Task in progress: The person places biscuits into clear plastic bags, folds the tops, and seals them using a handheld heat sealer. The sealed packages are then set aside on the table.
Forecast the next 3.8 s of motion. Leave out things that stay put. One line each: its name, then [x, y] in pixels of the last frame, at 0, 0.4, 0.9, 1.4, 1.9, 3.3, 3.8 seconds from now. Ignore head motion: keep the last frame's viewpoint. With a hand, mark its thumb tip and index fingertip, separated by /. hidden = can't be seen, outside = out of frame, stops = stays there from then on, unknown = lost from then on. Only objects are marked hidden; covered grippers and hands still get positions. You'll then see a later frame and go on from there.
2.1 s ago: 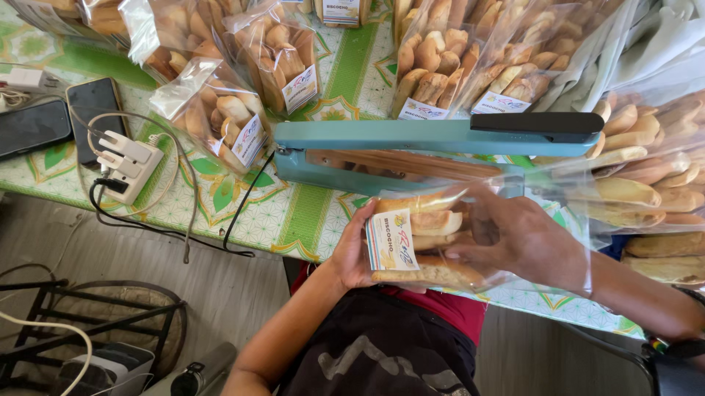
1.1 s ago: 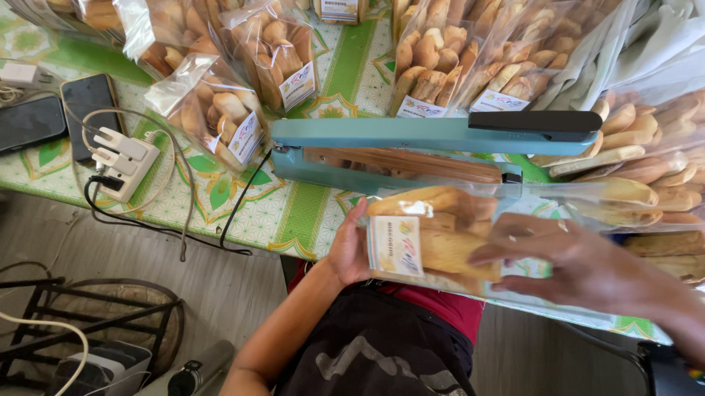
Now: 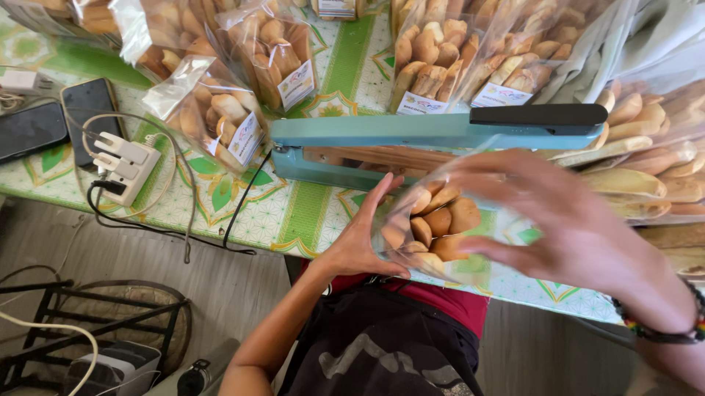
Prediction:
clear bag of biscuits: [430, 225] [447, 224] [434, 223] [427, 232] [425, 235] [415, 231] [411, 226]
left hand: [407, 279]/[388, 174] [423, 271]/[433, 155] [403, 243]/[414, 177] [425, 190]/[425, 189] [422, 203]/[431, 200] [408, 236]/[409, 220] [390, 214]/[404, 210]
right hand: [469, 257]/[462, 184] [467, 285]/[510, 201] [488, 252]/[472, 210] [448, 188]/[449, 171] [466, 176]/[456, 178] [430, 245]/[434, 223] [438, 221]/[433, 214]

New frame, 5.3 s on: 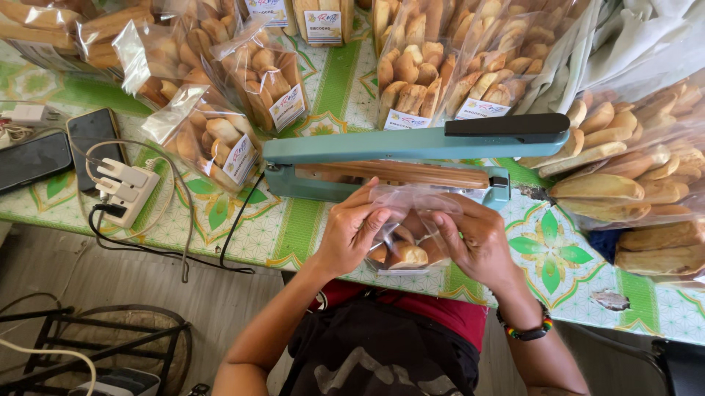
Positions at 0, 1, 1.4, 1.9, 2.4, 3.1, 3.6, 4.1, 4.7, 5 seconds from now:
clear bag of biscuits: [405, 231] [410, 229] [410, 230] [411, 231] [407, 233] [412, 234] [412, 233] [415, 282] [415, 242] [424, 227]
left hand: [390, 210]/[400, 214] [402, 226]/[401, 216] [401, 219]/[403, 212] [399, 220]/[404, 211] [406, 226]/[408, 213] [403, 220]/[374, 206] [400, 219]/[383, 204] [381, 238]/[375, 190] [361, 226]/[409, 226] [372, 209]/[421, 211]
right hand: [435, 216]/[429, 213] [430, 215]/[427, 211] [424, 223]/[422, 212] [436, 221]/[425, 215] [426, 228]/[423, 215] [431, 227]/[469, 216] [422, 224]/[449, 203] [439, 241]/[432, 228] [434, 189]/[424, 179] [428, 175]/[429, 169]

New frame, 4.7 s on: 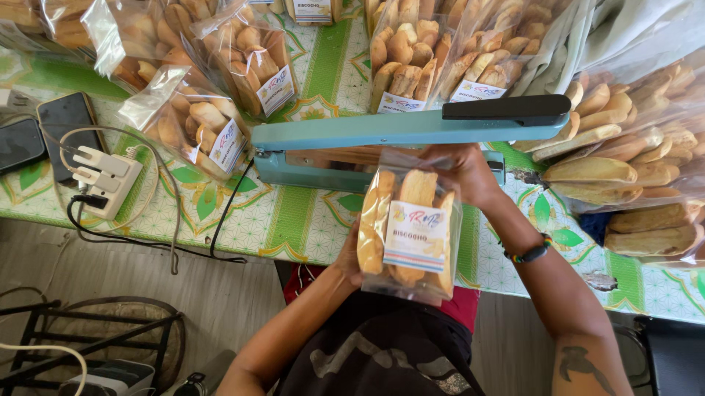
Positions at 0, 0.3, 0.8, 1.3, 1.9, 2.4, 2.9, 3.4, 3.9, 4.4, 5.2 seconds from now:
clear bag of biscuits: [410, 229] [419, 214] [417, 211] [416, 215] [411, 212] [412, 210] [413, 211] [414, 209] [413, 214] stops
teal heat sealer: [397, 144] [397, 144] [397, 144] [395, 151] [388, 161] stops
left hand: [356, 214]/[404, 213] [367, 196]/[417, 197] [361, 202]/[415, 195] [360, 204]/[413, 204] [356, 202]/[411, 198] [358, 201]/[411, 199] [358, 194]/[412, 192] [366, 182]/[401, 187] [366, 187]/[399, 188] stops
right hand: [429, 175]/[420, 165] [423, 160]/[424, 155] [432, 160]/[424, 140] [468, 91]/[471, 104] [404, 134]/[404, 135] [404, 135]/[404, 135] [412, 136]/[420, 128] [415, 139]/[426, 132] [412, 139]/[421, 131] stops

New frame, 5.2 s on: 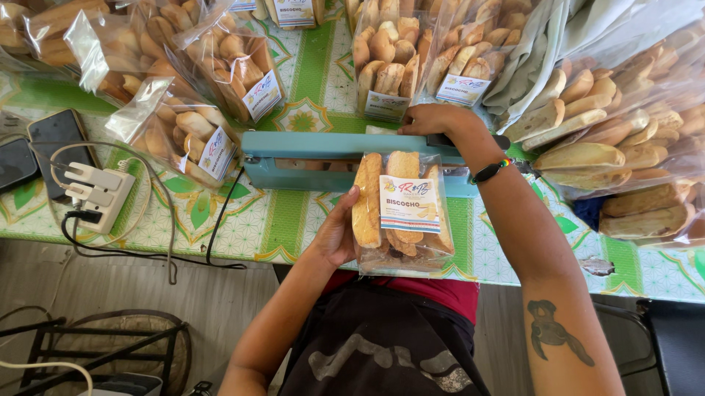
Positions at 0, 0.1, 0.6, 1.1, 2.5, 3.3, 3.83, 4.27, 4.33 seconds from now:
clear bag of biscuits: [402, 211] [402, 211] [401, 211] [393, 233] [361, 233] [297, 19] [285, 0] stops
teal heat sealer: [374, 161] [374, 160] [378, 148] [383, 143] stops
sealed clear bag of biscuits: [183, 133] [183, 133] [183, 133] [183, 133] [183, 133] [183, 133] [183, 133] [191, 98] [194, 87]
left hand: [353, 188]/[390, 188] [352, 188]/[389, 187] [353, 195]/[389, 192] [366, 255]/[367, 180] [347, 207]/[358, 202] outside [186, 79]/[93, 30] [223, 124]/[137, 107] [224, 117]/[140, 96]
right hand: [400, 135]/[407, 127] [400, 135]/[407, 127] [401, 76]/[405, 74] [414, 182]/[409, 170] [403, 262]/[409, 249] [420, 246]/[436, 239] [415, 247]/[432, 245] [485, 210]/[489, 204] [508, 187]/[514, 182]

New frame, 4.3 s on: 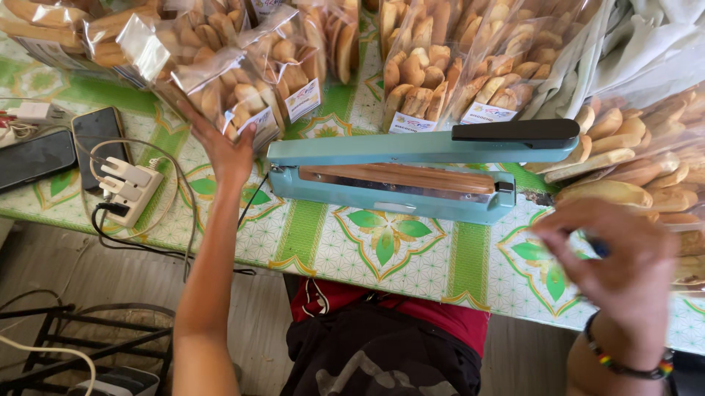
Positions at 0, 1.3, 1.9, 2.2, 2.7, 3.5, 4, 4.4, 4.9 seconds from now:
clear bag of biscuits: [419, 79] [341, 148] [396, 229] [403, 235] [397, 232] [389, 250] [394, 252] [392, 250] [395, 261]
left hand: [254, 128]/[180, 103] [306, 252]/[276, 128] [380, 286]/[346, 197] [389, 285]/[359, 186] [381, 263]/[370, 235] [366, 207]/[354, 205] [375, 234]/[380, 237] [374, 252]/[379, 251] [367, 259]/[388, 254]

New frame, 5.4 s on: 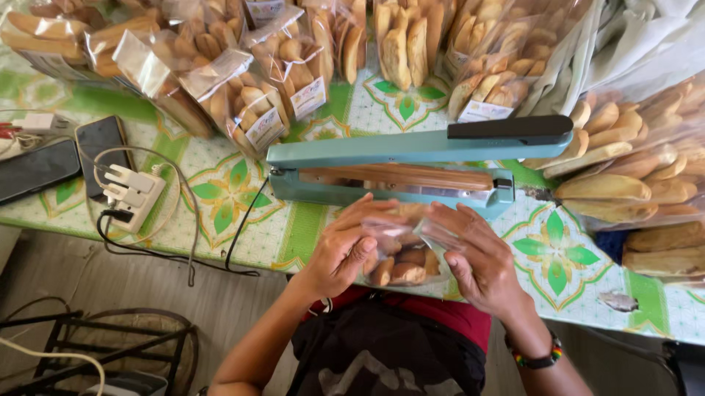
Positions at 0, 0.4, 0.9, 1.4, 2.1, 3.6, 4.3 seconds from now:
clear bag of biscuits: [401, 247] [402, 245] [402, 249] [404, 251] [405, 249] [423, 244] [425, 230]
left hand: [381, 243]/[393, 236] [382, 231]/[387, 232] [397, 246]/[397, 241] [394, 249]/[397, 242] [396, 247]/[362, 228] [371, 240]/[424, 236] [375, 228]/[426, 228]
right hand: [443, 252]/[430, 228] [425, 238]/[422, 229] [420, 242]/[416, 235] [414, 248]/[413, 239] [422, 246]/[456, 225] [434, 188]/[430, 180] [456, 164]/[456, 152]

